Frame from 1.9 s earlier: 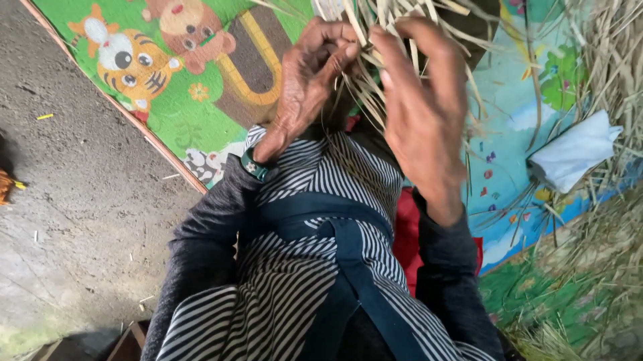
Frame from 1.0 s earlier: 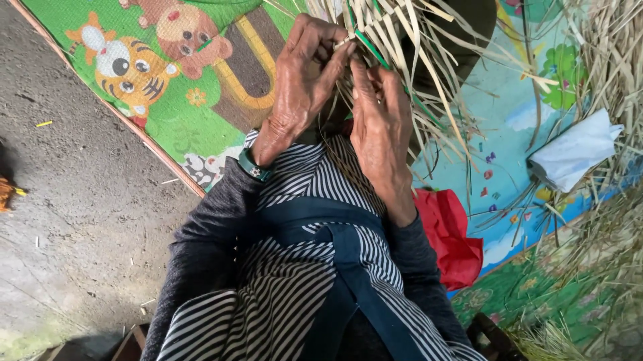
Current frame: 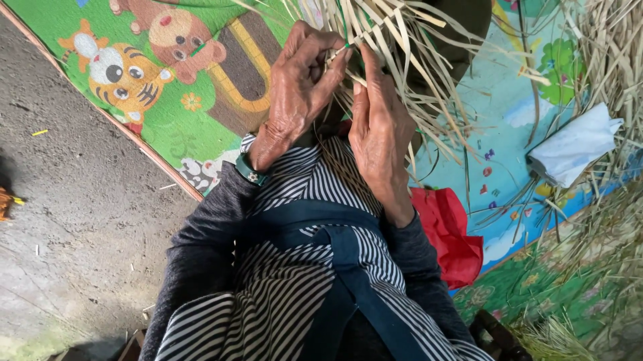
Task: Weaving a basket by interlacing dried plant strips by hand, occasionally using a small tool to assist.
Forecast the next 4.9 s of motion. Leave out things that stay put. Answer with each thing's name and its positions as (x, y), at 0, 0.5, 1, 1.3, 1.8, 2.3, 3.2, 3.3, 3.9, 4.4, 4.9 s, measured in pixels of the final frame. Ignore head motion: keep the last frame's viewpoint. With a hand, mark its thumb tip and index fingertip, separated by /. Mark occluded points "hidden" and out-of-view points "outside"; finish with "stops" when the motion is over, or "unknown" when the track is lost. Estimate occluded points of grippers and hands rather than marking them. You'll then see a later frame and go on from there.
partly woven basket of dried strips: (377, 38) (368, 51) (367, 50) (366, 50) (363, 56) (367, 54) (373, 49) (368, 48) (350, 56) (344, 60) (344, 57)
left hand: (349, 58)/(344, 48) (338, 71)/(336, 54) (346, 70)/(334, 63) (344, 73)/(334, 64) (345, 78)/(334, 68) (346, 78)/(337, 69) (343, 83)/(333, 71) (340, 83)/(332, 71) (312, 65)/(311, 44) (299, 57)/(298, 56) (294, 54)/(299, 43)
right hand: (361, 89)/(368, 51) (351, 104)/(355, 67) (353, 101)/(359, 70) (352, 100)/(361, 66) (359, 99)/(371, 65) (365, 97)/(381, 63) (368, 99)/(387, 63) (361, 96)/(377, 68) (317, 95)/(321, 87) (314, 92)/(319, 90) (320, 103)/(323, 87)

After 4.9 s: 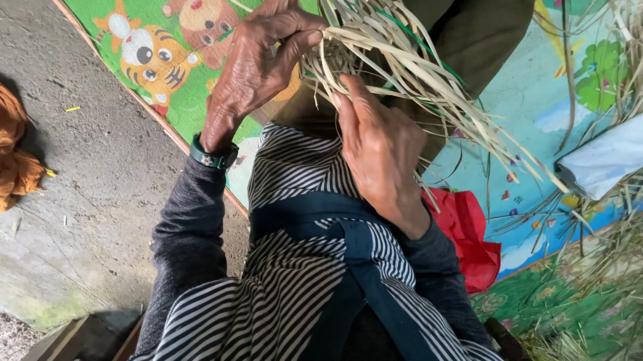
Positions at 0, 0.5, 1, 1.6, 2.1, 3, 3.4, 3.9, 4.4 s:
partly woven basket of dried strips: (370, 45) (366, 34) (352, 34) (372, 36) (372, 42) (344, 51) (334, 50) (333, 53) (342, 52)
left hand: (319, 39)/(324, 28) (321, 33)/(328, 22) (323, 38)/(330, 28) (331, 43)/(333, 33) (327, 53)/(330, 38) (301, 71)/(300, 64) (300, 77)/(301, 65) (293, 80)/(298, 63) (298, 77)/(301, 66)
right hand: (342, 92)/(347, 75) (353, 46)/(366, 32) (347, 36)/(348, 22) (334, 47)/(336, 29) (340, 70)/(339, 59) (376, 67)/(378, 46) (339, 91)/(321, 65) (332, 98)/(318, 76) (319, 105)/(316, 71)

